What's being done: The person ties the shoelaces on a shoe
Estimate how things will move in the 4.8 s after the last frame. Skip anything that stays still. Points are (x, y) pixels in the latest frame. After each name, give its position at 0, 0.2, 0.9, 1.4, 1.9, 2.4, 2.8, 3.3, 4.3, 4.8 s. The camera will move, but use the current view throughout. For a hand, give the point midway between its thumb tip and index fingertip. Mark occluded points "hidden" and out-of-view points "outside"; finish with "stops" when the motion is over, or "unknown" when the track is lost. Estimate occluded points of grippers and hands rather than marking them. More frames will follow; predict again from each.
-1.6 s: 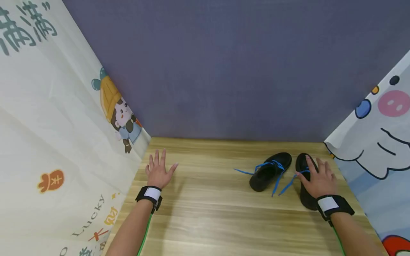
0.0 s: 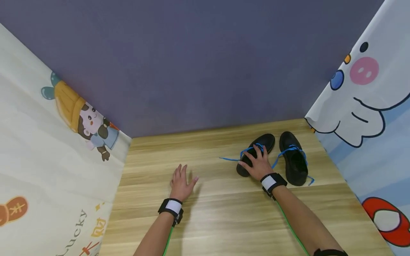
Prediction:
black leather shoe: (256, 154) (255, 154) (248, 160) (239, 166) (229, 175) (223, 187) (224, 187) (226, 190) (223, 194) (223, 194)
blue shoelace: (254, 147) (254, 147) (246, 154) (238, 159) (228, 168) (222, 177) (228, 179) (228, 179) (223, 183) (222, 183)
left hand: (193, 172) (191, 172) (188, 168) (193, 169) (205, 173) (217, 175) (230, 180) (226, 185) (223, 197) (211, 190)
right hand: (245, 158) (243, 159) (238, 166) (230, 175) (221, 188) (221, 195) (235, 184) (236, 183) (235, 192) (242, 187)

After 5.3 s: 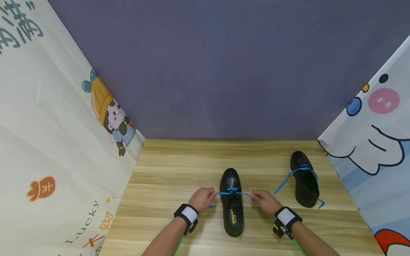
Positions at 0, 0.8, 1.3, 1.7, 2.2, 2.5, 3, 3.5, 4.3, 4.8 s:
blue shoelace: (232, 192) (233, 191) (233, 191) (234, 191) (233, 190) (231, 187) (235, 182) (237, 185) stops
left hand: (216, 197) (215, 193) (217, 185) (217, 174) (228, 174) (234, 171) (240, 181) (239, 186) stops
right hand: (254, 200) (259, 195) (262, 188) (262, 179) (248, 181) (239, 190) (242, 181) (239, 185) (241, 185) (242, 188)

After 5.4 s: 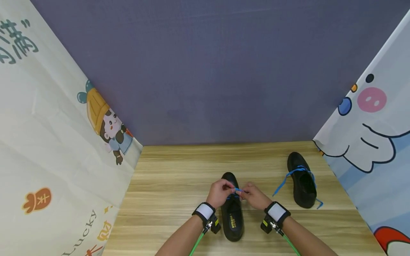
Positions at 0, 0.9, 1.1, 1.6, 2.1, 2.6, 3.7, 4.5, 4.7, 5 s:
left hand: (236, 191) (236, 193) (237, 193) (239, 192) (237, 192) (234, 191) (213, 195) (203, 196) (203, 197) (209, 201)
right hand: (242, 197) (244, 201) (244, 197) (242, 188) (244, 198) (245, 194) (269, 197) (282, 201) (283, 203) (274, 204)

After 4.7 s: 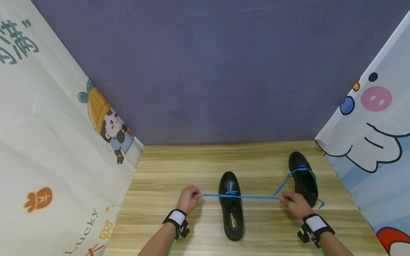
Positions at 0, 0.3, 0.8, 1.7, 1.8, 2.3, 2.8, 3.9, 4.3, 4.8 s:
left hand: (203, 197) (209, 201) (230, 194) (229, 201) (228, 201) (223, 201) (219, 200) (224, 189) (226, 186) (229, 187)
right hand: (284, 203) (275, 204) (244, 197) (245, 198) (244, 199) (248, 200) (250, 200) (246, 190) (244, 185) (241, 184)

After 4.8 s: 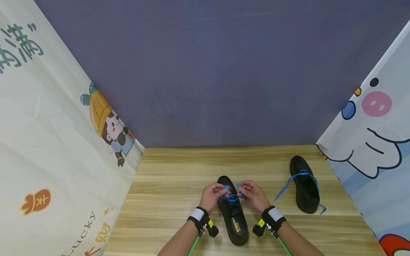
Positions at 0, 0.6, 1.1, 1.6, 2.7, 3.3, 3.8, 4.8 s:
right hand: (242, 188) (242, 188) (240, 187) (238, 188) (238, 189) (236, 191) stops

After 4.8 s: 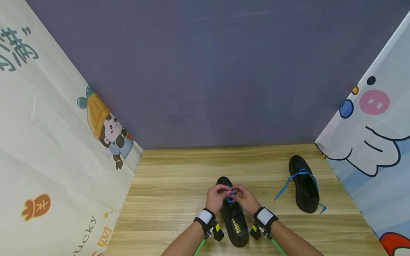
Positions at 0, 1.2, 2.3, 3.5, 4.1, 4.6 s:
left hand: (233, 192) (233, 193) (231, 195) (224, 198) (218, 202) (215, 203)
right hand: (234, 194) (233, 198) (235, 197) (241, 201) (246, 206) (250, 208)

